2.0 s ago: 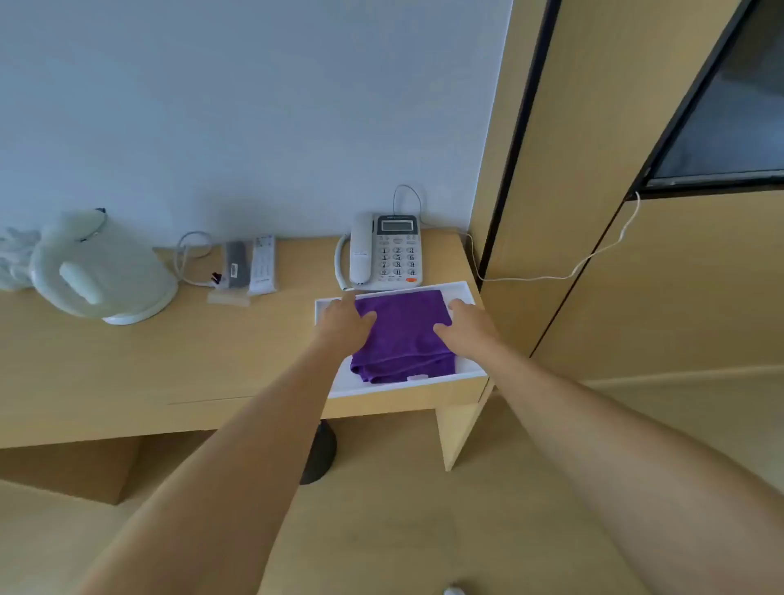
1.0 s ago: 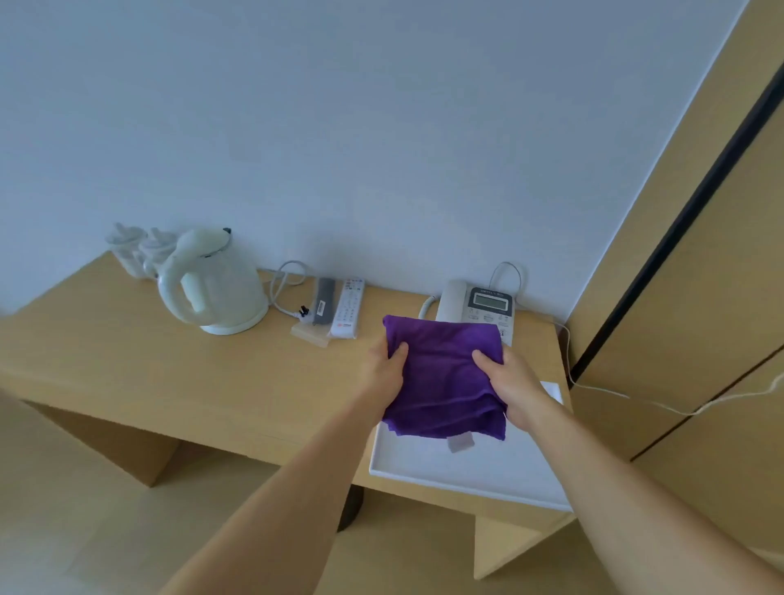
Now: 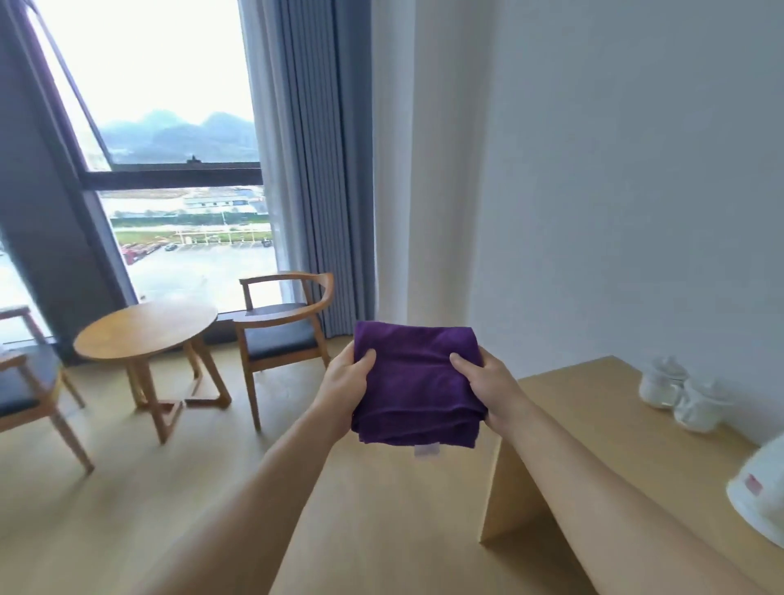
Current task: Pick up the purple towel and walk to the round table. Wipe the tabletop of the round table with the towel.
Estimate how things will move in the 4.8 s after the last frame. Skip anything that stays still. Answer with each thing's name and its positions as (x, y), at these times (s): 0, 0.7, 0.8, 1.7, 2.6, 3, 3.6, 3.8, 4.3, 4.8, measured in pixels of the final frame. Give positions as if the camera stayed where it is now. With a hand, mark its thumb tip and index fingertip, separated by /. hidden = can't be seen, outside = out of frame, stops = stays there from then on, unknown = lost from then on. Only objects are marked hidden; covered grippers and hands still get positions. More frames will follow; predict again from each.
purple towel: (416, 384) (259, 288) (248, 283) (157, 280) (145, 327) (155, 326) (163, 318) (174, 309) (154, 314) (141, 314)
left hand: (372, 346)/(378, 341) (226, 273)/(229, 267) (216, 268)/(219, 263) (133, 269)/(136, 264) (124, 324)/(120, 321) (117, 335)/(115, 330) (118, 335)/(113, 332) (120, 334)/(116, 335) (130, 316)/(128, 313) (118, 317)/(115, 313)
right hand: (449, 355)/(443, 347) (275, 268)/(273, 262) (263, 262)/(261, 257) (172, 268)/(168, 262) (149, 314)/(152, 308) (133, 327)/(142, 319) (146, 320)/(152, 312) (156, 309)/(166, 303) (137, 317)/(137, 310) (121, 315)/(122, 309)

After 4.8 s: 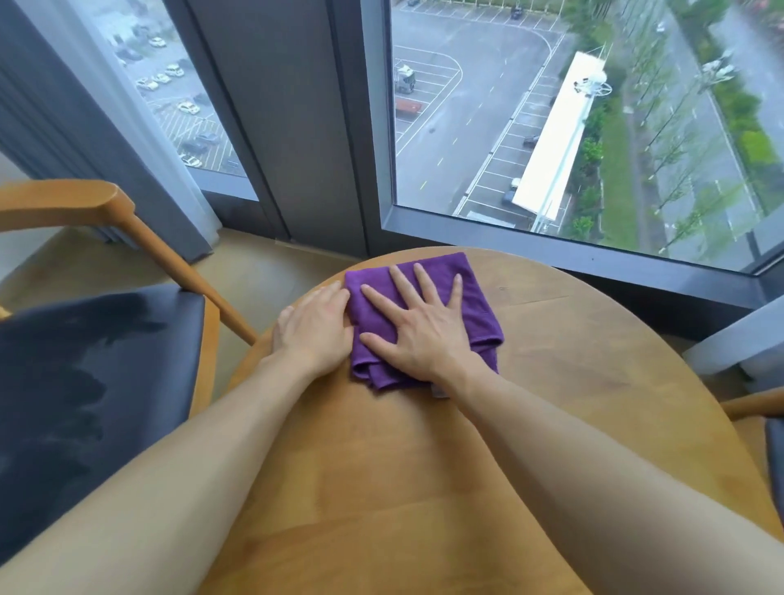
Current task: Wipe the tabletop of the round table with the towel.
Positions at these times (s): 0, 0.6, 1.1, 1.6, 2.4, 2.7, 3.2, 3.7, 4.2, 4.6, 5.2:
purple towel: (421, 320) (455, 282) (475, 283) (345, 344) (268, 479) (450, 392) (436, 341) (596, 315) (504, 356) (630, 385) (493, 476)
left hand: (353, 319)/(347, 288) (363, 298)/(356, 278) (368, 299)/(350, 287) (290, 294)/(303, 277) (242, 369)/(263, 348) (291, 370)/(303, 351) (335, 348)/(317, 338) (384, 320)/(350, 304) (383, 325)/(349, 306) (383, 333)/(345, 311) (398, 374)/(408, 356)
right hand: (364, 330)/(368, 282) (398, 282)/(416, 243) (423, 282)/(433, 244) (277, 366)/(287, 316) (192, 521)/(204, 443) (390, 395)/(408, 340) (373, 341)/(390, 293) (539, 300)/(561, 265) (433, 366)/(446, 313) (565, 385)/(578, 330) (424, 499)/(441, 422)

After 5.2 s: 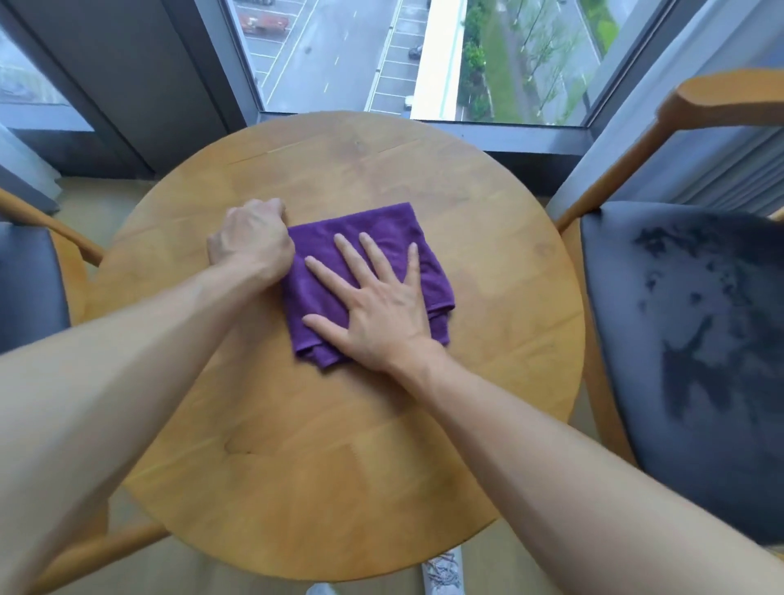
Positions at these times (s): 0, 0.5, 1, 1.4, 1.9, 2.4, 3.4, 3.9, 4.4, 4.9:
purple towel: (365, 285) (532, 325) (362, 428) (495, 429) (327, 491) (271, 482) (138, 366) (147, 252) (204, 176) (343, 139)
left hand: (268, 228)/(278, 216) (350, 246)/(351, 236) (363, 322)/(362, 296) (256, 405)/(262, 363) (264, 429)/(278, 385) (331, 507)/(298, 407) (163, 346)/(82, 318) (163, 224)/(111, 217) (243, 148)/(207, 148) (394, 121)/(368, 118)
right hand: (309, 314)/(314, 257) (481, 337)/(501, 284) (297, 471)/(309, 394) (443, 456)/(455, 383) (280, 487)/(304, 419) (422, 381)/(439, 341) (413, 392)/(439, 341) (413, 392)/(439, 350) (328, 208)/(333, 177) (396, 137)/(393, 120)

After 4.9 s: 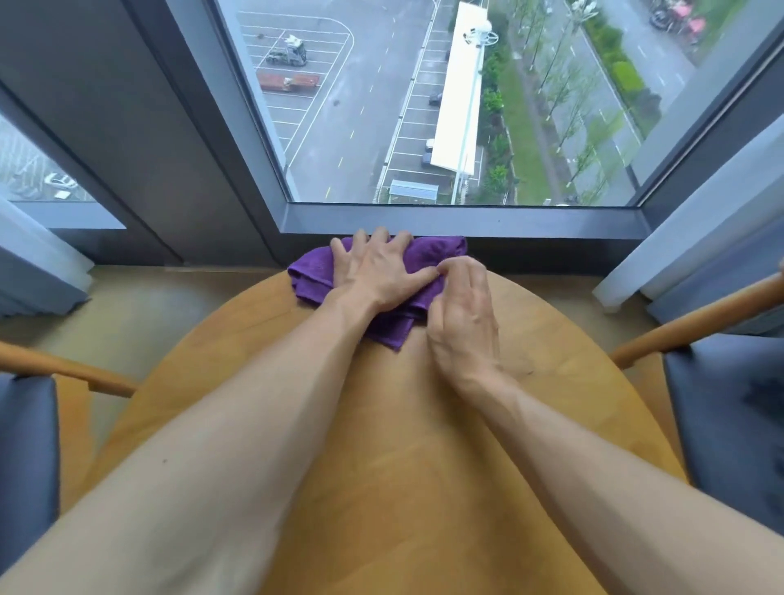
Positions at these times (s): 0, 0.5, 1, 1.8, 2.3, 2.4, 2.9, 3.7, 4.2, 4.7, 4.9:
purple towel: (377, 282) (485, 315) (448, 310) (574, 372) (645, 504) (656, 538) outside outside outside outside outside
left hand: (438, 268)/(406, 253) (531, 316)/(537, 282) (341, 304)/(326, 279) (425, 332)/(387, 289) (529, 497)/(509, 424) (534, 534)/(517, 454) outside outside outside outside outside
right hand: (444, 299)/(439, 276) (534, 270)/(538, 245) (413, 274)/(427, 237) (562, 320)/(580, 324) (665, 458)/(692, 464) (682, 496)/(713, 504) outside outside outside outside outside

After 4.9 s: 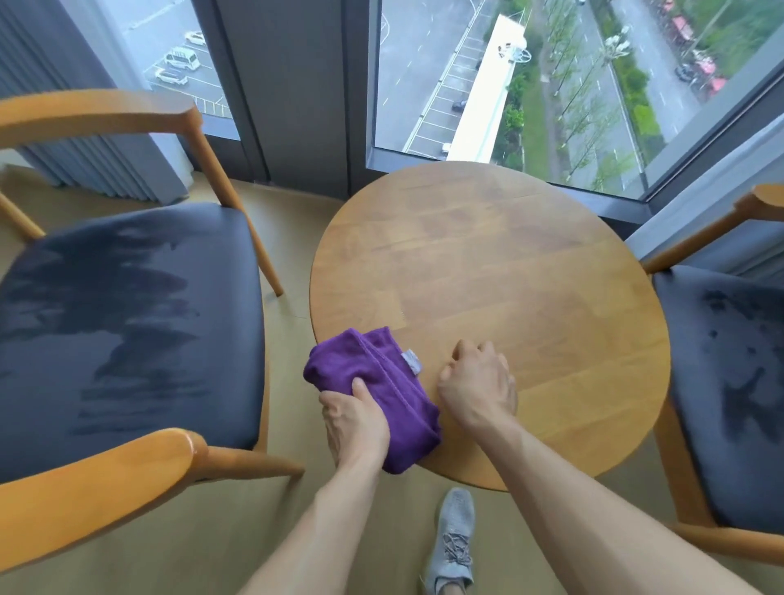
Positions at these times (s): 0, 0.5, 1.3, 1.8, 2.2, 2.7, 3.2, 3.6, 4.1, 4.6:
purple towel: (374, 393) (346, 282) (426, 357) (433, 322) (416, 396) (485, 405) (418, 323) (412, 263) (564, 311) (371, 213)
left hand: (349, 378)/(335, 397) (376, 255)/(336, 235) (461, 360)/(444, 314) (477, 313)/(453, 274) (448, 415)/(451, 366) (532, 412)/(508, 363) (447, 327)/(443, 290) (447, 247)/(410, 231) (587, 313)/(590, 289) (388, 198)/(362, 184)
right hand: (454, 365)/(456, 362) (476, 284)/(475, 281) (470, 271)/(481, 253) (472, 280)/(470, 275) (486, 343)/(490, 319) (541, 357)/(543, 332) (545, 310)/(550, 291) (574, 271)/(576, 254) (563, 232)/(564, 217) (522, 230)/(527, 214)

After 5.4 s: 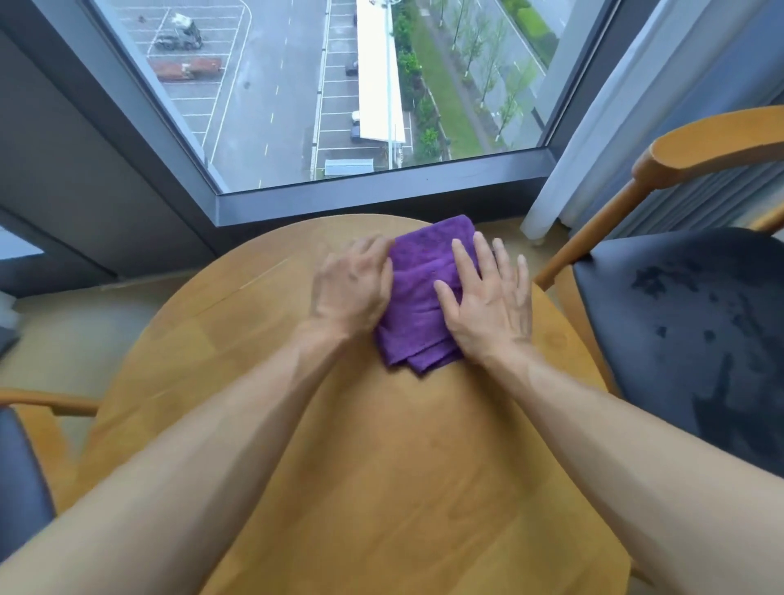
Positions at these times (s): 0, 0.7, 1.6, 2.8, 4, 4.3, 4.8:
purple towel: (432, 294) (379, 282) (226, 351) (409, 272) (545, 362) (487, 400) (326, 429)
left hand: (389, 260)/(394, 247) (225, 330)/(220, 290) (119, 277)/(148, 289) (218, 307)/(223, 292) (311, 317)/(293, 314) (360, 339)/(366, 313) (397, 456)/(382, 380)
right hand: (443, 279)/(460, 240) (319, 297)/(327, 243) (162, 399)/(153, 339) (345, 275)/(365, 228) (487, 360)/(509, 305) (419, 394)/(451, 337) (407, 391)/(416, 340)

